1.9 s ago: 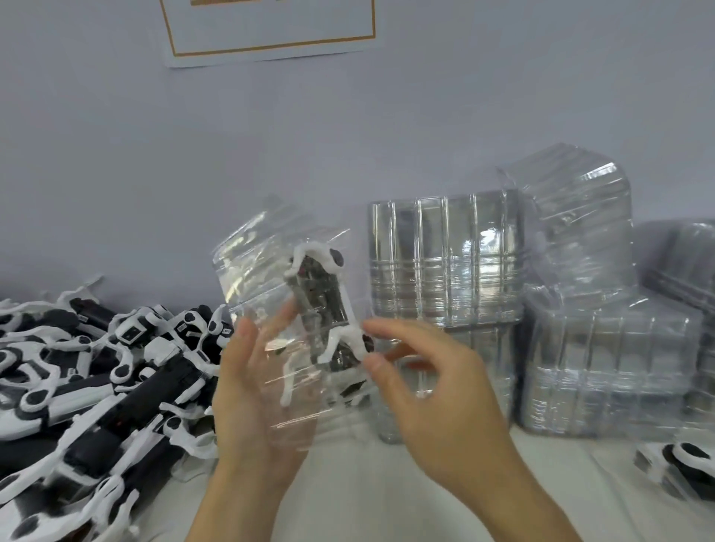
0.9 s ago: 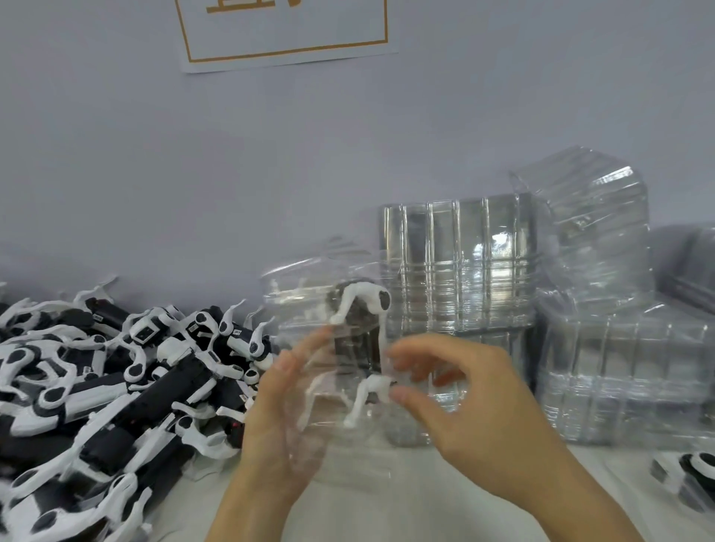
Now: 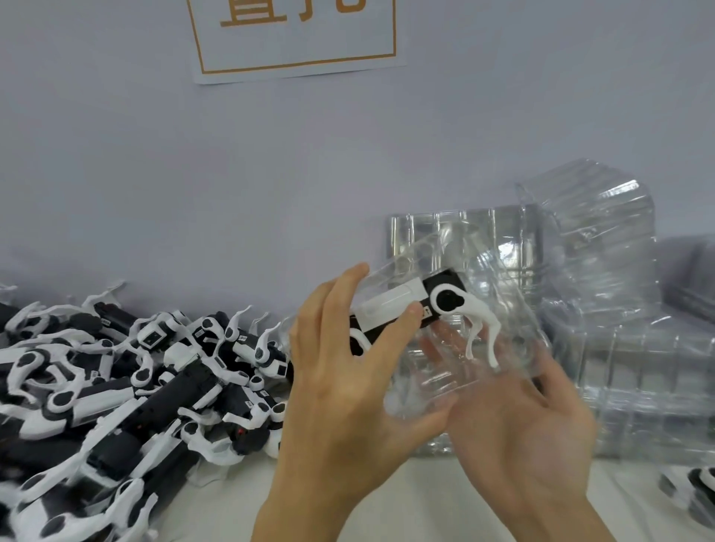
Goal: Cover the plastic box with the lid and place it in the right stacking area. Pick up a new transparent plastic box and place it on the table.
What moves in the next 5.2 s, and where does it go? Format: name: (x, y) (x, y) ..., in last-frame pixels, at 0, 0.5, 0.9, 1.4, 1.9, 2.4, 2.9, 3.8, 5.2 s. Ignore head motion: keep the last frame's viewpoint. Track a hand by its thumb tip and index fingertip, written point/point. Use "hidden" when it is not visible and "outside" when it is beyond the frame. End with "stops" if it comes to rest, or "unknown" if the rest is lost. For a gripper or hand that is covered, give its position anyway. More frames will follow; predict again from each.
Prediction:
clear plastic tray: (430, 324) (363, 323) (320, 319) (433, 353) (511, 408) (649, 436) outside outside outside
black-and-white robot dog toy: (400, 310) (360, 310) (346, 311) (406, 335) (490, 398) (603, 384) outside outside outside
clear plastic tray: (595, 239) (595, 239) (595, 239) (595, 239) (595, 239) (595, 239) (595, 239) (595, 239) (492, 289)
clear plastic tray: (595, 235) (595, 235) (595, 235) (595, 235) (595, 235) (595, 235) (595, 235) (595, 235) (489, 282)
left hand: (466, 380)/(411, 310) (354, 322)/(350, 294) (291, 314)/(335, 301) (458, 396)/(419, 313) (569, 516)/(533, 382) (561, 369)/(506, 339) (665, 420)/(627, 381) (711, 394)/(630, 374) (476, 305)/(487, 283)
right hand: (517, 334)/(464, 308) (455, 339)/(419, 327) (406, 364)/(393, 343) (503, 330)/(479, 315) (513, 364)/(519, 312) (671, 347)/(663, 319) outside outside (520, 279)/(503, 288)

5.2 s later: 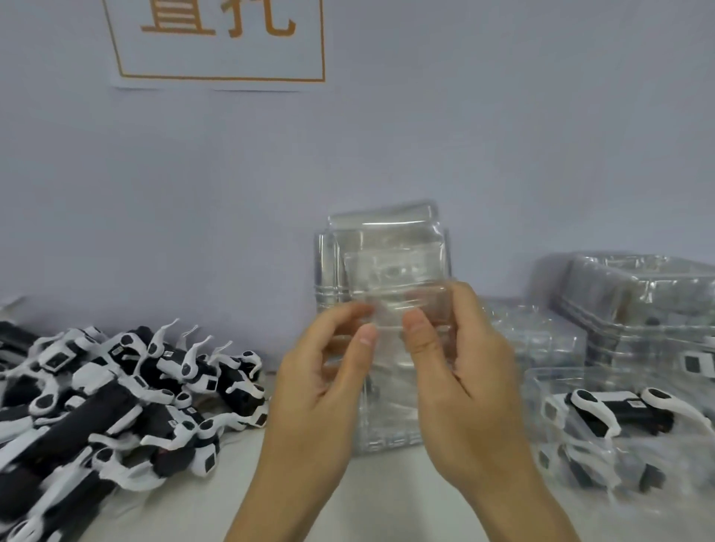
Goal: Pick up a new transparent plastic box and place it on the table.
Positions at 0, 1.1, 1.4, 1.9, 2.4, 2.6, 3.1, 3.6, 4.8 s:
clear plastic tray: (393, 307) (389, 363) (384, 365) (388, 362) (416, 353) (483, 333) (559, 324) (553, 327) (355, 333)
clear plastic tray: (391, 302) (383, 360) (378, 361) (380, 359) (342, 348) (305, 337) (307, 163) (373, 199) (376, 198)
left hand: (374, 324)/(386, 303) (370, 339)/(376, 332) (371, 345)/(367, 343) (365, 340)/(368, 344) (313, 323)/(335, 328) (249, 317)/(276, 325) (272, 182)/(278, 180) (375, 220)/(377, 239) (333, 361)/(262, 274)
right hand: (408, 302)/(396, 309) (404, 315)/(391, 322) (416, 323)/(403, 302) (408, 315)/(393, 339) (437, 312)/(411, 314) (504, 305)/(473, 301) (600, 302)/(568, 287) (577, 308)/(550, 295) (437, 286)/(399, 289)

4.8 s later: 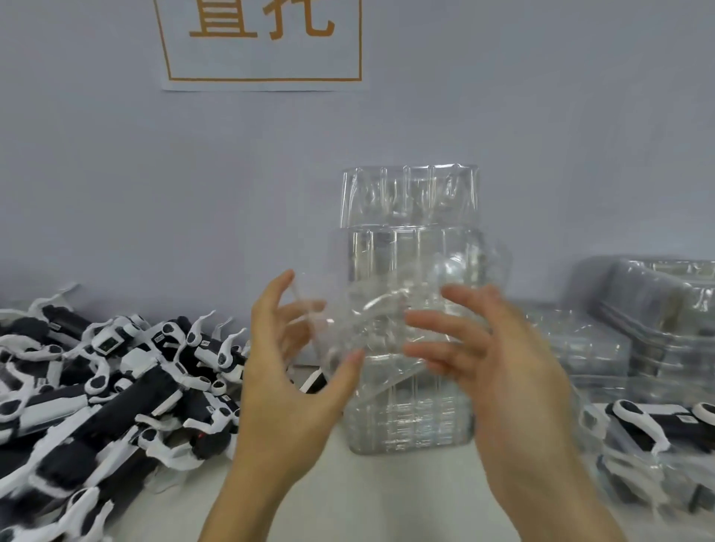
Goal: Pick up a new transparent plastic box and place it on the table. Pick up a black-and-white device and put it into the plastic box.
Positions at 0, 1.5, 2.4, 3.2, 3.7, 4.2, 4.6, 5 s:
clear plastic tray: (397, 330) (381, 505) (385, 501) (387, 483) (389, 494) stops
black-and-white robot dog toy: (315, 382) (315, 382) (326, 385) (296, 334) (288, 367) (280, 328) (379, 370) (392, 360)
left hand: (370, 357)/(304, 270) (326, 433)/(320, 456) (317, 374)/(318, 360) (270, 316)/(284, 318) (246, 371)/(259, 361) (250, 348)/(252, 321) (347, 375)/(362, 351) (319, 302)/(324, 270)
right hand: (478, 286)/(438, 288) (429, 413)/(436, 441) (447, 408)/(435, 435) (452, 403)/(435, 443) (453, 391)/(451, 420) (375, 377)/(385, 321) (386, 378)/(387, 329) (379, 398)/(384, 356)

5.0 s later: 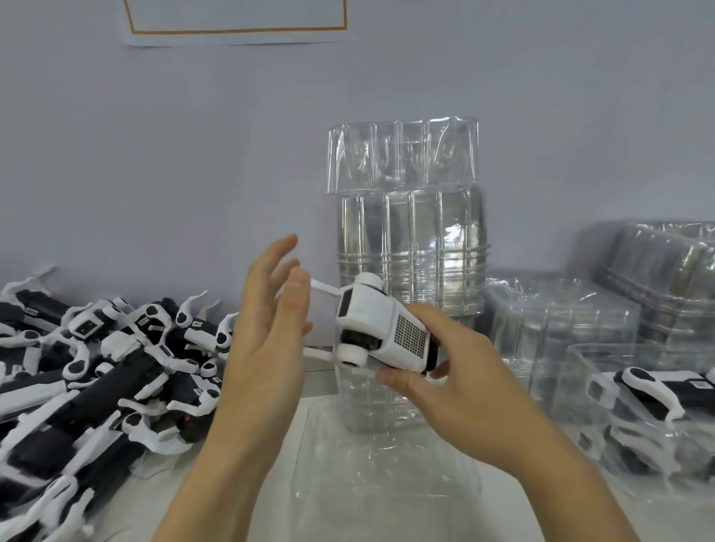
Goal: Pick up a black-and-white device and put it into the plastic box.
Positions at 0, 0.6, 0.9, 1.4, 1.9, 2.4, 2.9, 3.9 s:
clear plastic tray: (385, 469) (385, 469) (385, 469) (385, 469) (385, 469) (384, 479) (376, 479) (366, 480)
black-and-white robot dog toy: (385, 330) (374, 323) (377, 323) (381, 355) (409, 353) (378, 399) (372, 421) (365, 426)
left hand: (298, 264)/(305, 230) (350, 300)/(358, 293) (324, 301)/(339, 315) (325, 319)/(354, 332) (327, 363)/(340, 355) (332, 420)/(345, 407) (329, 412)/(346, 410) (326, 404)/(337, 409)
right hand: (372, 371)/(377, 326) (374, 355)/(379, 315) (385, 337)/(394, 307) (384, 363)/(381, 355) (404, 377)/(406, 358) (377, 425)/(376, 404) (383, 441)/(379, 433) (365, 448)/(363, 435)

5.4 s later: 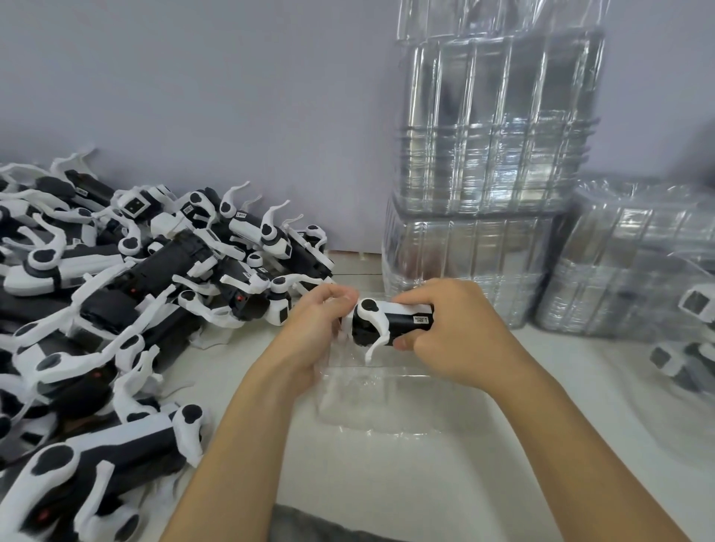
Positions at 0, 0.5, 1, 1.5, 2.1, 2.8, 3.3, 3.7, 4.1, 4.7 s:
black-and-white robot dog toy: (397, 321) (396, 323) (395, 324) (394, 328) (399, 332) (396, 337) (405, 339) stops
left hand: (355, 298)/(361, 299) (355, 301)/(361, 297) (351, 311)/(360, 297) (346, 324)/(361, 296) (344, 331)/(360, 300) (352, 326)/(368, 300) (376, 312)/(368, 295) (369, 306)/(363, 295) (373, 305)/(366, 296) (374, 298)/(371, 298)
right hand: (393, 339)/(384, 325) (398, 339)/(383, 324) (407, 341)/(391, 331) (406, 343)/(388, 328) (401, 312)/(400, 292) (362, 331)/(358, 320) (390, 325)/(381, 306) (433, 335)/(435, 313) (434, 336)/(440, 318) (368, 336)/(366, 312)

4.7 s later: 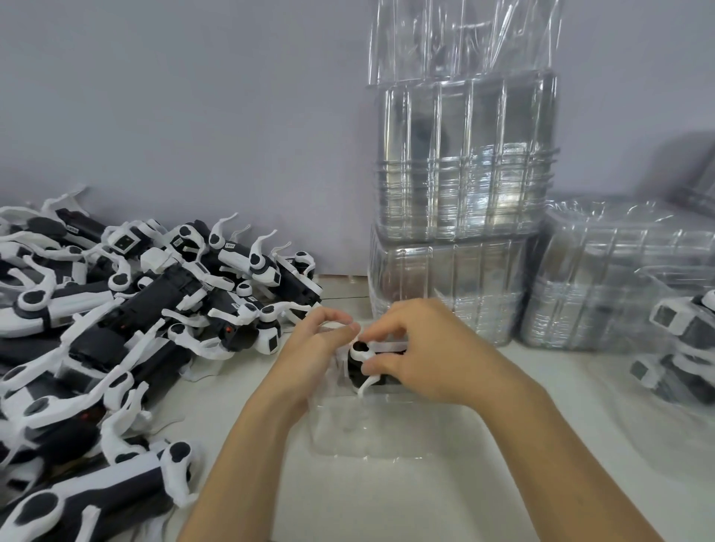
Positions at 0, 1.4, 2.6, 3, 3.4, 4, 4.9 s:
left hand: (360, 325)/(357, 324) (371, 336)/(358, 319) stops
right hand: (355, 363)/(352, 339) (414, 348)/(421, 347) (416, 358)/(361, 381) (415, 362)/(371, 385) (423, 370)/(385, 373) (416, 368)/(361, 381) (420, 342)/(423, 327)

